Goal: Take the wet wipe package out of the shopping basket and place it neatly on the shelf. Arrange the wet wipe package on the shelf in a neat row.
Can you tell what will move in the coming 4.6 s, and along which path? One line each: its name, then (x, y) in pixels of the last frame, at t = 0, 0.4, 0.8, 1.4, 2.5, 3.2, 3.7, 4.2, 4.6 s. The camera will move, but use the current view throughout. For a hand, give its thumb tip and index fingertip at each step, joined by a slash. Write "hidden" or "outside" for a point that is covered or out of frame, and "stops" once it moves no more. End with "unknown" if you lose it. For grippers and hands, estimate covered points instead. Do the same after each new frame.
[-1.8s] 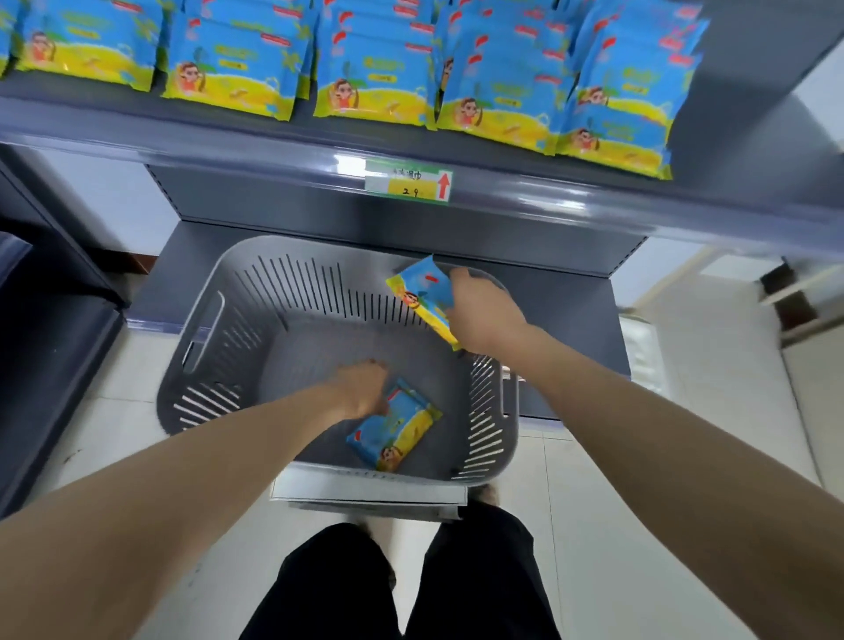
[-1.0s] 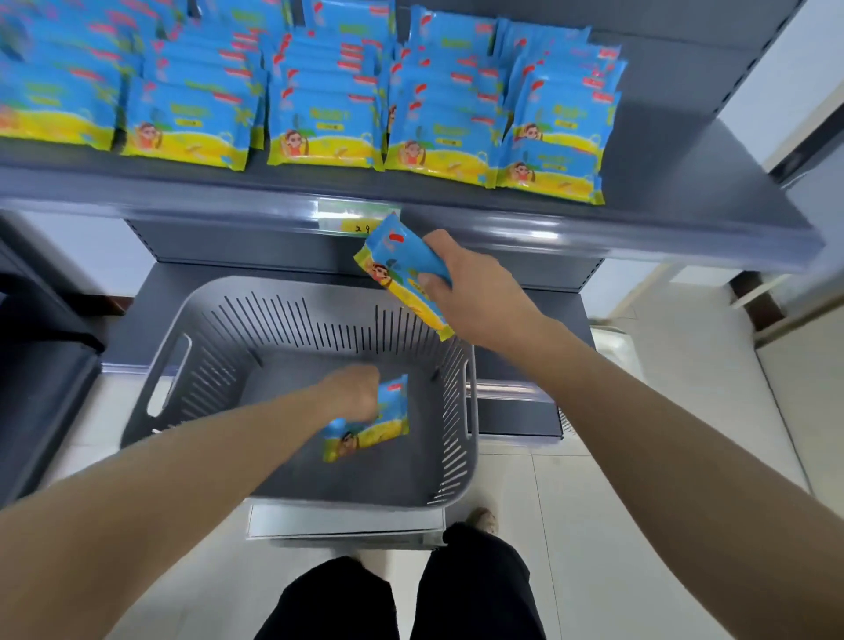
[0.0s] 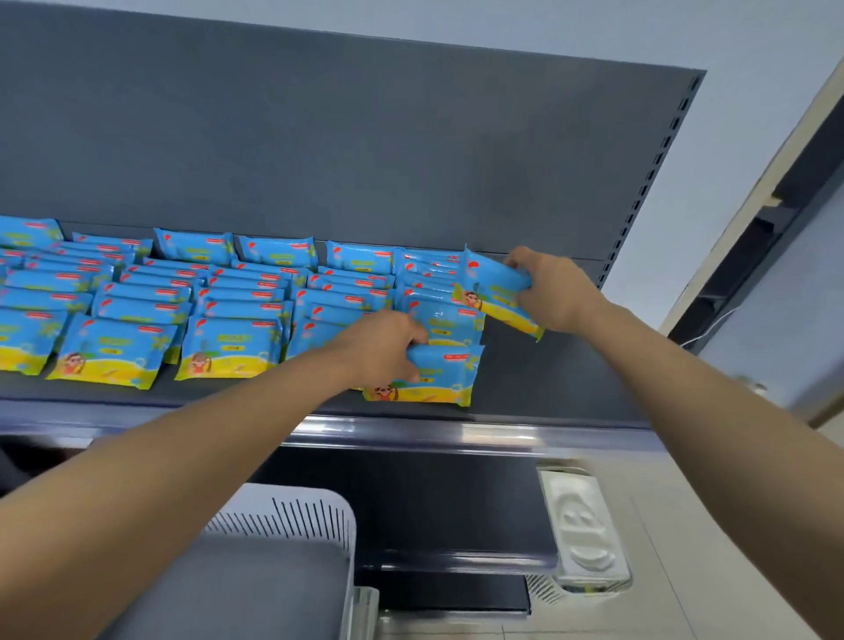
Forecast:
blue and yellow wet wipe pack: (498, 290) (444, 347) (429, 348) (436, 329) (442, 338) (442, 338) hidden hidden hidden
blue and yellow wet wipe pack: (426, 375) (405, 382) (404, 383) (414, 381) (431, 376) (431, 376) hidden hidden hidden
left hand: (421, 375)/(422, 355) (395, 379)/(397, 367) (391, 379)/(398, 366) (399, 375)/(405, 360) (368, 327)/(365, 290) outside outside outside outside
right hand: (527, 290)/(507, 268) (450, 350)/(436, 329) (440, 378)/(434, 347) (451, 339)/(455, 317) (404, 267)/(396, 254) outside outside outside outside

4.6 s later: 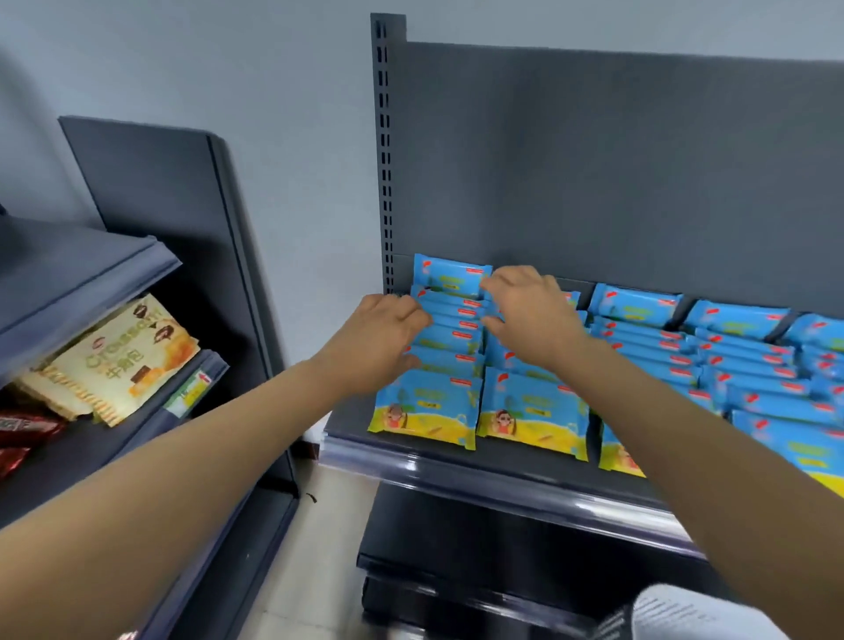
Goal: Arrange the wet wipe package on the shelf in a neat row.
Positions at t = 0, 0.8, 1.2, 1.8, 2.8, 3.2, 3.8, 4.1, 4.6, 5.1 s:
row of blue wet wipe packs: (439, 356) (439, 356) (438, 340) (437, 340) (446, 302) (446, 302) (442, 303) (441, 301) (437, 297) (431, 295)
left hand: (415, 358)/(424, 317) (419, 389)/(422, 336) (416, 381)/(414, 329) (416, 378)/(415, 328) (429, 331)/(417, 256) (430, 332)/(418, 260) (426, 330)/(416, 262) (426, 331)/(427, 280) (422, 333)/(421, 275) (470, 321)/(472, 283)
right hand: (481, 313)/(484, 284) (438, 335)/(457, 299) (438, 332)/(454, 319) (436, 332)/(455, 322) (475, 270)/(481, 254) (490, 256)/(483, 257) (469, 257)/(477, 267) (476, 254)/(480, 266) (483, 268)/(479, 277) (525, 288)/(530, 272)

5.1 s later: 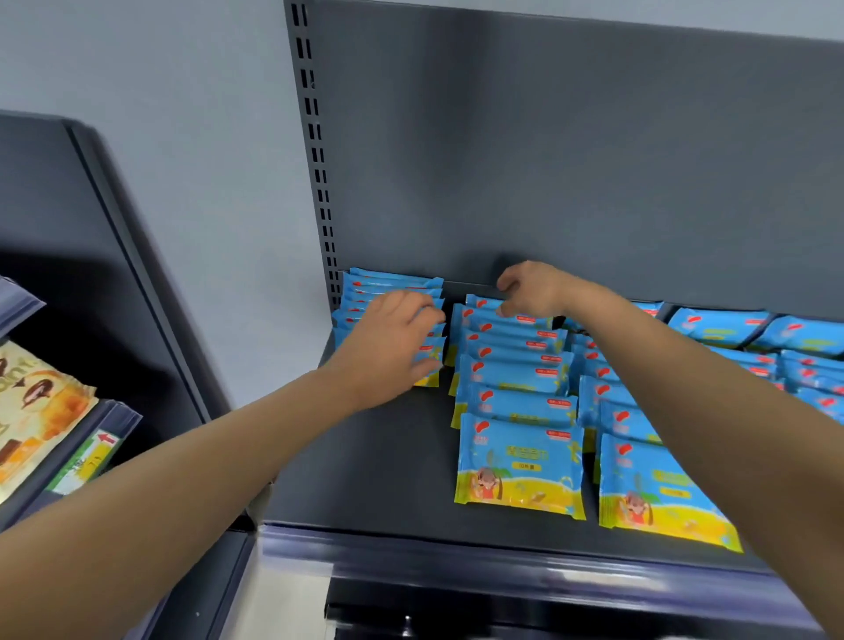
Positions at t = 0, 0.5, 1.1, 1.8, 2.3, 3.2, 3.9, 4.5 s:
row of blue wet wipe packs: (514, 396) (526, 399) (513, 339) (517, 338) (515, 339) (503, 347) stops
left hand: (439, 361)/(438, 312) (510, 462)/(504, 380) (487, 374)/(475, 327) (512, 369)/(486, 292) (507, 368)/(484, 291) (408, 354)/(414, 294) (454, 375)/(440, 294) (485, 388)/(464, 309)
right hand: (498, 309)/(501, 287) (503, 341)/(523, 315) (557, 283)/(546, 282) (544, 307)/(554, 310) (551, 294)/(543, 300) (518, 367)/(522, 316) (536, 370)/(521, 306) (530, 365)/(536, 311)

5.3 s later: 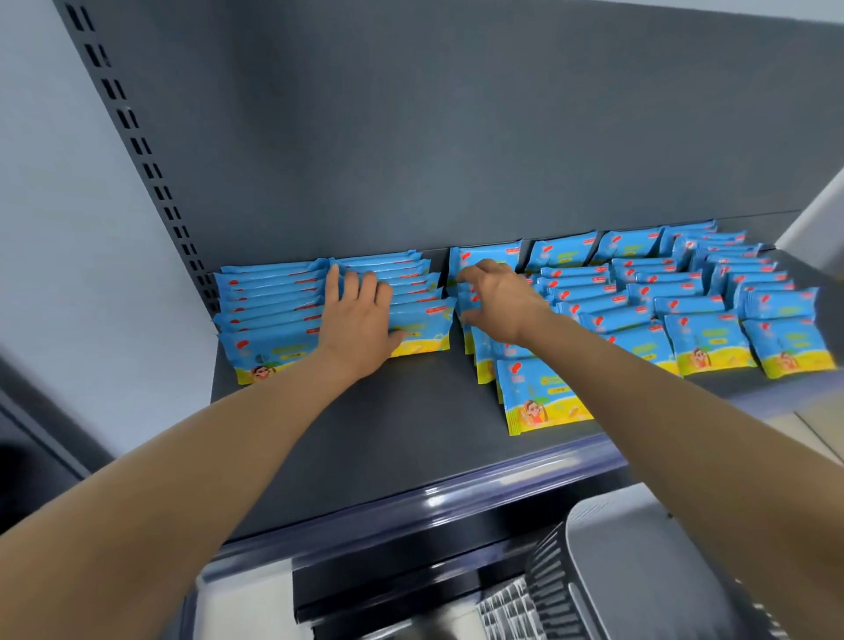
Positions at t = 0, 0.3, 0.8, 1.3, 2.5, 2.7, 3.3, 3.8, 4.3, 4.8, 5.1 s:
row of blue wet wipe packs: (514, 346) (514, 346) (531, 334) (536, 338) (507, 308) (506, 306) (498, 301) (491, 296) stops
left hand: (403, 332)/(374, 289) (405, 336)/(379, 284) (498, 340)/(487, 286) (539, 384)/(515, 308) (505, 330)/(478, 272) (503, 331)/(477, 279) (493, 321)/(462, 274) (488, 334)/(464, 271) (489, 328)/(463, 260) (480, 318)/(464, 259) (478, 330)/(460, 262)
right hand: (463, 310)/(458, 270) (481, 291)/(474, 260) (503, 283)/(489, 264) (484, 299)/(494, 286) (485, 263)/(473, 247) (516, 247)/(490, 236) (505, 240)/(497, 246) (488, 243)/(490, 247) (515, 248)/(497, 249) (494, 273)/(514, 269) (524, 320)/(504, 260)

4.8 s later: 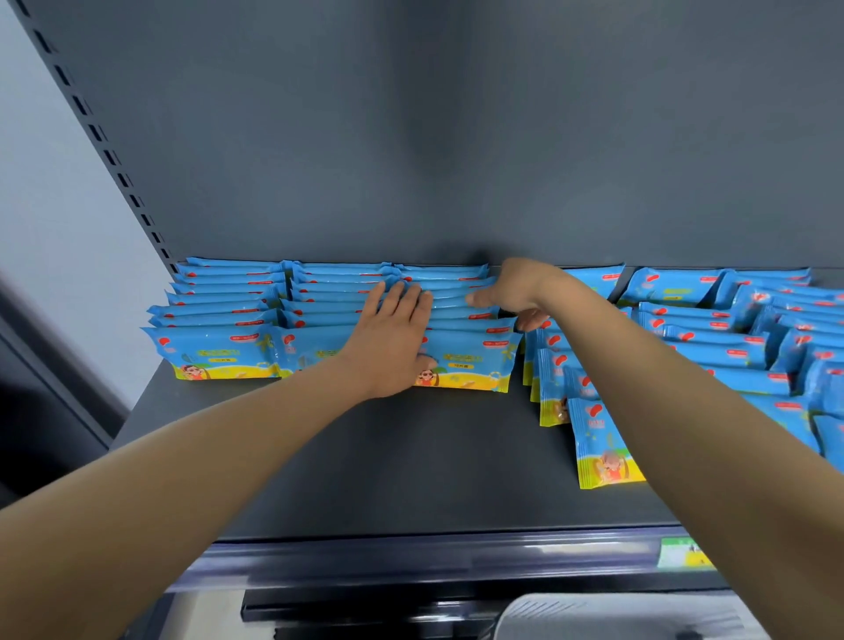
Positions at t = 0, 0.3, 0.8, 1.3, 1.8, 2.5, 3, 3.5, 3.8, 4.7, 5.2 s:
row of blue wet wipe packs: (580, 385) (580, 385) (580, 385) (580, 385) (610, 381) (629, 364) (639, 359) (644, 359) (623, 342) (603, 330) (597, 332)
left hand: (438, 351)/(430, 281) (432, 365)/(425, 284) (432, 369)/(416, 287) (437, 373)/(425, 293) (570, 408)/(562, 323) (607, 405)/(589, 351) (609, 410)/(585, 343) (606, 407)/(583, 346) (578, 378)/(562, 325) (563, 374)/(546, 303) (559, 378)/(550, 298)
right hand: (463, 301)/(497, 299) (485, 363)/(486, 287) (495, 354)/(486, 286) (490, 351)/(502, 322) (588, 328)/(581, 296) (541, 317)/(574, 332) (543, 317)/(569, 329) (551, 319)/(584, 321) (545, 305)/(548, 279) (614, 270)/(598, 274) (598, 270)/(588, 271)

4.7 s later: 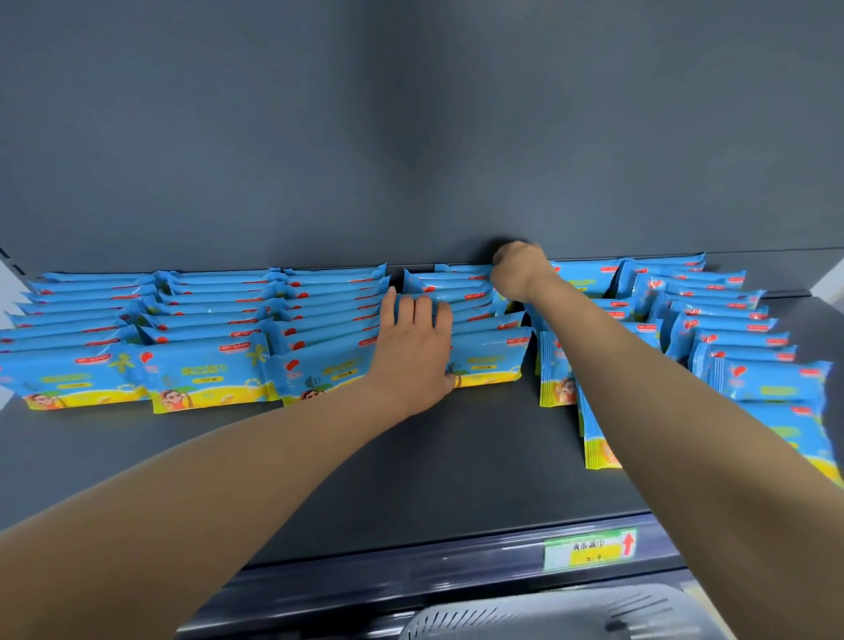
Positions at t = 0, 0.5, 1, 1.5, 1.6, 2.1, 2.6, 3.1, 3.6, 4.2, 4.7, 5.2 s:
row of blue wet wipe packs: (330, 334) (330, 334) (330, 334) (330, 334) (323, 330) (328, 332) (327, 332) (327, 332) (323, 331) (331, 338) (332, 356) (331, 342)
row of blue wet wipe packs: (472, 327) (466, 330) (458, 330) (451, 337) (453, 338) (449, 331) (444, 331) (444, 329) (448, 330) (447, 330) (441, 329) (436, 328)
left hand: (459, 374)/(439, 301) (453, 379)/(442, 296) (454, 366)/(425, 292) (416, 374)/(406, 299) (408, 372)/(407, 296) (353, 387)/(373, 301) (345, 374)/(367, 302) (359, 378)/(372, 301) (428, 372)/(406, 300) (411, 380)/(405, 291) (353, 441)/(334, 359) (337, 403)/(329, 344)
right hand: (509, 264)/(498, 269) (493, 265)/(489, 266) (467, 292)/(488, 303) (442, 359)/(467, 285) (466, 380)/(463, 295) (455, 364)/(472, 287) (469, 369)/(490, 297) (463, 366)/(471, 299) (471, 359)/(490, 290) (465, 367)/(490, 279) (468, 366)/(470, 276) (452, 364)/(454, 282)

